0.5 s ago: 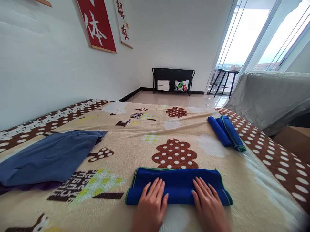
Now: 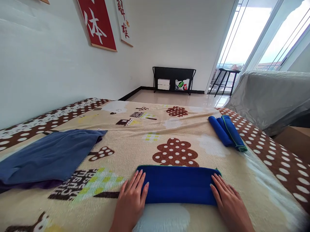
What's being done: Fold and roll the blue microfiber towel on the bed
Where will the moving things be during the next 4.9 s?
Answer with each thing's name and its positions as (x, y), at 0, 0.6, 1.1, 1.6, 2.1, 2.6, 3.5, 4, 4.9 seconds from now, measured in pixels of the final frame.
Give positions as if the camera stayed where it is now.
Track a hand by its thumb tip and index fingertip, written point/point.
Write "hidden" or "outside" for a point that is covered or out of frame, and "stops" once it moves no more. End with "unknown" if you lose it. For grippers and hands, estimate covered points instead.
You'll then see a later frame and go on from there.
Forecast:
blue microfiber towel with green trim: (178, 185) (178, 185) (179, 185) (178, 184) (177, 193) (178, 199) (179, 199) (178, 189) (179, 190)
left hand: (147, 187)/(146, 174) (164, 183)/(162, 169) (139, 207)/(151, 194) (138, 196)/(149, 189) (148, 207)/(157, 193) (180, 220)/(181, 193) (126, 218)/(143, 204) (152, 200)/(162, 186) (174, 204)/(181, 187)
right hand: (212, 192)/(209, 178) (194, 185)/(193, 171) (222, 205)/(214, 190) (220, 199)/(213, 190) (221, 213)/(207, 196) (189, 219)/(188, 194) (234, 221)/(224, 208) (213, 202)/(202, 188) (191, 206)/(179, 188)

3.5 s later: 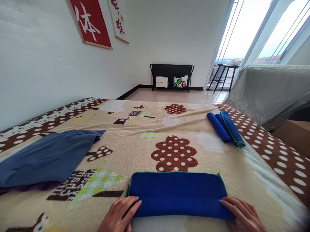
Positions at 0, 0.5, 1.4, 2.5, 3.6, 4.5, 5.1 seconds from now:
blue microfiber towel with green trim: (177, 195) (177, 186) (177, 186) (177, 187) (176, 179) (175, 179) (175, 174)
left hand: (125, 216)/(142, 202) (150, 198)/(161, 183) (173, 201)/(179, 184) (167, 200)/(176, 183) (157, 185)/(166, 169) (144, 185)/(146, 170) (138, 176)/(144, 169)
right hand: (232, 215)/(222, 203) (211, 197)/(201, 184) (190, 202)/(178, 185) (192, 201)/(183, 184) (198, 185)/(186, 170) (211, 188)/(207, 171) (209, 178)/(207, 171)

